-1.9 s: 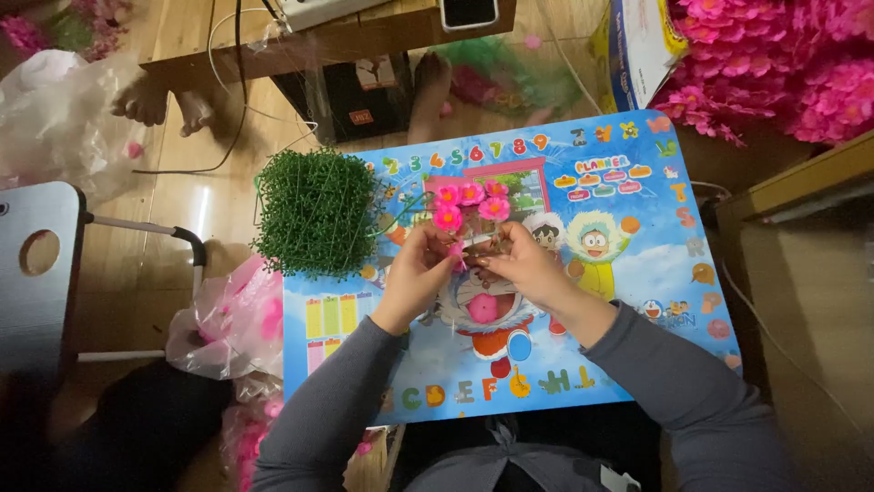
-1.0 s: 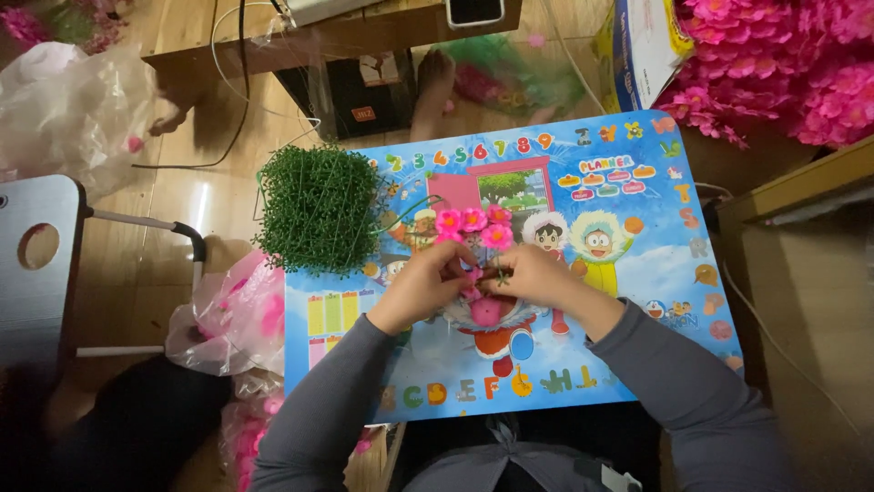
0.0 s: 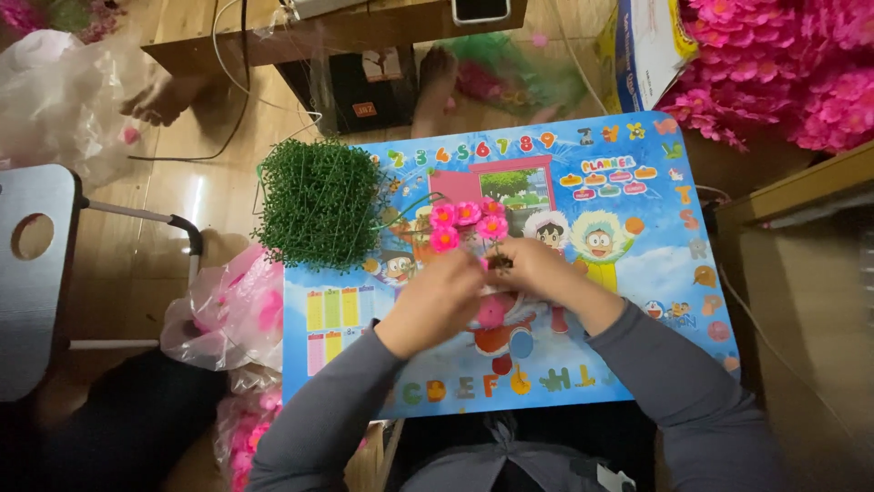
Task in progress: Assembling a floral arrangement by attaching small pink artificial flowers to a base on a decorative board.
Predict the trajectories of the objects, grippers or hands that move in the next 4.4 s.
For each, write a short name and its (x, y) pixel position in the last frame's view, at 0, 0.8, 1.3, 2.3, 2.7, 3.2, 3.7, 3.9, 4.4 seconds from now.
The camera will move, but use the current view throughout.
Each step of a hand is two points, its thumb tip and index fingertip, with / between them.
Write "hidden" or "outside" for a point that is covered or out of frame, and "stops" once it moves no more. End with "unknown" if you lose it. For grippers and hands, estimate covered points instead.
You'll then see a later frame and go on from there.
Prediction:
green plastic grid with pink flowers: (471, 246) (477, 241) (476, 241) (478, 243) (472, 244) (473, 244) (476, 244) (472, 250) (477, 276)
left hand: (473, 295)/(481, 285) (475, 269)/(466, 254) (476, 267)/(467, 247) (473, 262)/(466, 250) (464, 253)/(459, 246) (465, 248)/(456, 241) (467, 252)/(460, 247) (466, 256)/(461, 251) (466, 287)/(463, 281)
right hand: (486, 283)/(483, 268) (493, 259)/(483, 246) (487, 265)/(487, 260) (493, 240)/(493, 242) (482, 249)/(501, 236) (488, 259)/(492, 229) (489, 254)/(496, 227) (487, 261)/(493, 228) (508, 283)/(498, 256)

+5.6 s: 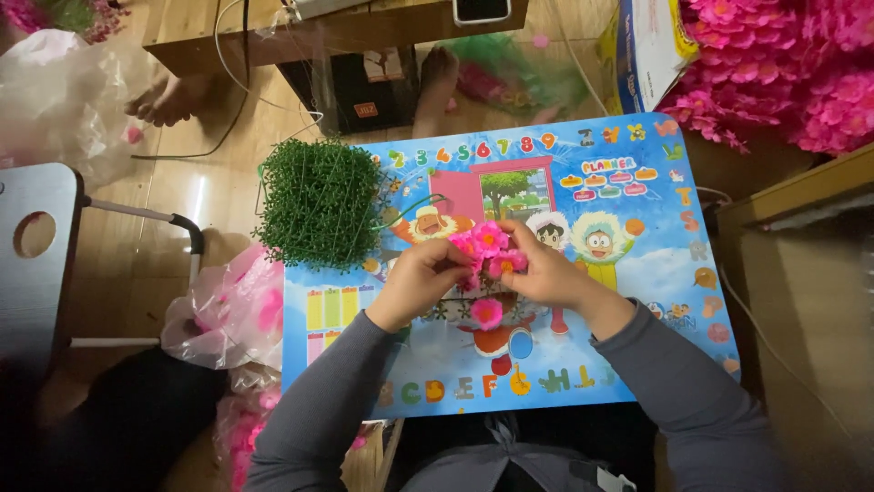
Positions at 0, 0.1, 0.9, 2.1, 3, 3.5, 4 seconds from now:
green plastic grid with pink flowers: (485, 271) (484, 271) (482, 278) (468, 281) (444, 275) (396, 289) (396, 289)
handful of loose pink flowers: hidden hidden hidden hidden hidden (249, 408) (183, 447)
left hand: (472, 275)/(472, 265) (472, 275)/(473, 266) (458, 286)/(474, 285) (468, 269)/(463, 238) (216, 398)/(222, 388) (242, 417)/(236, 395) (170, 445)/(155, 424)
right hand: (507, 278)/(495, 230) (508, 279)/(494, 230) (504, 283)/(490, 245) (477, 277)/(479, 239) (464, 313)/(450, 262) (439, 299)/(436, 254) (435, 318)/(415, 291)

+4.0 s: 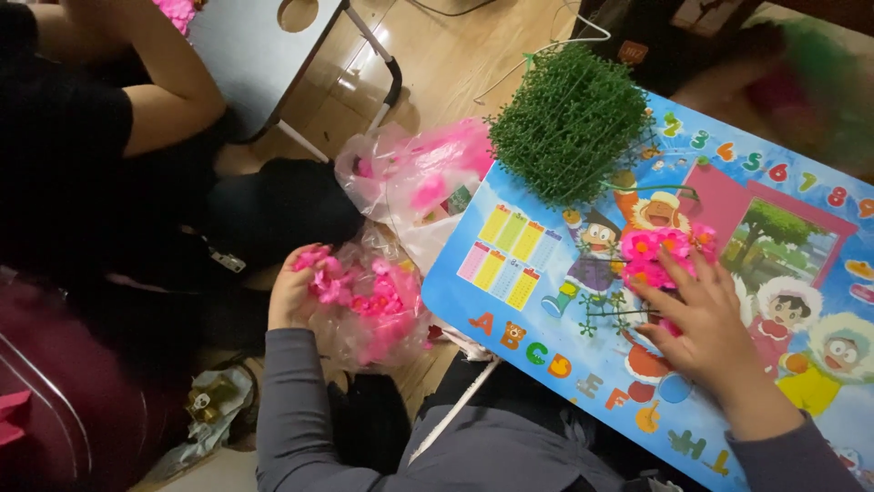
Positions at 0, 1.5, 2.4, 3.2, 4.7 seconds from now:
green plastic grid with pink flowers: (649, 280) (704, 331) (695, 342) (695, 342) (692, 329)
handful of loose pink flowers: (325, 275) (653, 241) (610, 236) stops
left hand: (319, 268)/(315, 244) (665, 285)/(685, 257) (658, 204)/(662, 180) (673, 254)/(693, 229) (688, 281)/(704, 273)
right hand: (641, 322)/(629, 282) (694, 307)/(707, 279) (656, 271)/(663, 239) (697, 260)/(702, 233) (738, 293)/(738, 274)

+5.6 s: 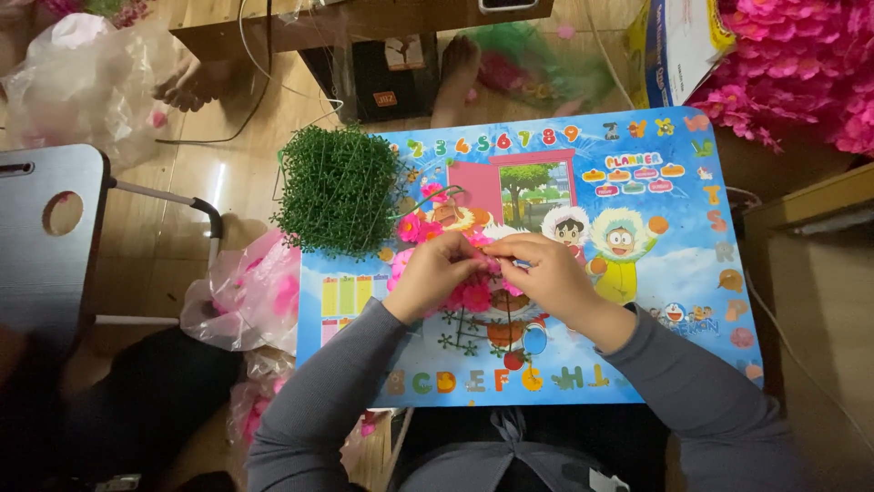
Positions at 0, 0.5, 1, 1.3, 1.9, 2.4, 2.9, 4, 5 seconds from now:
green plastic grid with pink flowers: (485, 301) (476, 306) (466, 319) (462, 320) (462, 311) (471, 312) (467, 315) (468, 314) (462, 303)
left hand: (483, 268)/(478, 262) (484, 274)/(480, 261) (476, 281)/(482, 273) (479, 283)/(480, 277) (488, 283)/(483, 276) (487, 291)/(482, 269) (479, 294)/(483, 290) (478, 293)/(484, 284) (477, 264)/(476, 248)
right hand: (501, 262)/(489, 249) (497, 275)/(496, 236) (502, 280)/(496, 271) (497, 282)/(493, 275) (486, 289)/(491, 262) (494, 290)/(498, 272) (487, 301)/(500, 282) (484, 311)/(495, 278) (502, 277)/(503, 271)

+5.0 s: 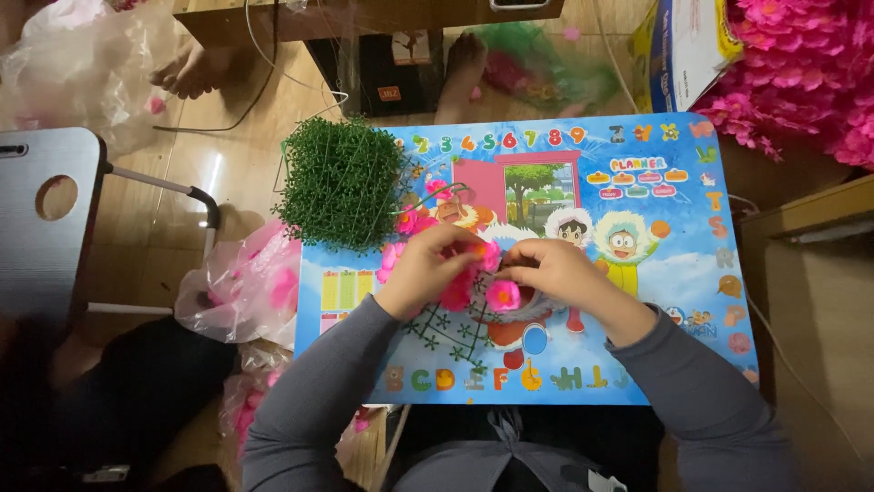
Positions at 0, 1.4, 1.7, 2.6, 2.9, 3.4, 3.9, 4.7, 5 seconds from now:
green plastic grid with pink flowers: (464, 301) (471, 301) (471, 301) (481, 290) (477, 285) (480, 286) (481, 277) (498, 297) (490, 298)
left hand: (480, 262)/(480, 247) (477, 279)/(476, 266) (466, 279)/(477, 274) (478, 280)/(483, 273) (482, 276)/(484, 278) (487, 275)/(490, 274) (483, 269)/(483, 277) (481, 278)/(486, 276) (482, 281)/(483, 268)
right hand: (504, 276)/(505, 270) (516, 271)/(519, 233) (515, 288)/(507, 258) (500, 278)/(497, 262) (497, 277)/(491, 263) (499, 278)/(496, 264) (505, 261)/(493, 259) (509, 282)/(499, 281) (511, 283)/(504, 281)

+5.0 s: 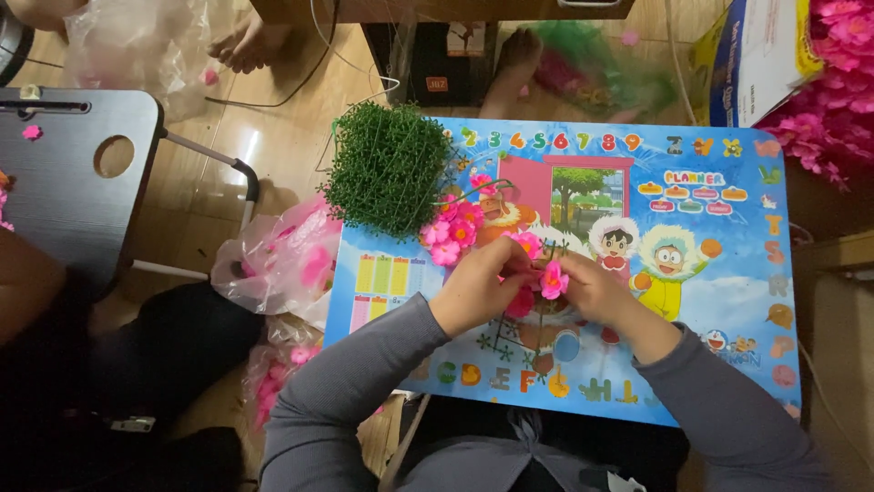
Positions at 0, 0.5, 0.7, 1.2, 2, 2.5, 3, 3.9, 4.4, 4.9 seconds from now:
green plastic grid with pink flowers: (529, 295) (525, 280) (526, 278) (541, 260) (548, 259) (548, 261) (538, 264) (530, 295) stops
left hand: (523, 278)/(527, 264) (526, 270)/(532, 267) (525, 272)/(532, 266) (485, 203)/(492, 189) (547, 254)/(540, 253) (537, 272)/(547, 244) (521, 248)/(518, 241) (522, 245)/(518, 238) (520, 244)/(517, 244) (523, 244)/(521, 246)
right hand: (551, 283)/(543, 279) (544, 287)/(533, 271) (554, 281)/(535, 274) (604, 226)/(592, 207) (544, 250)/(542, 243) (550, 248)/(558, 256) (557, 233)/(567, 204) (541, 251)/(531, 230) stops

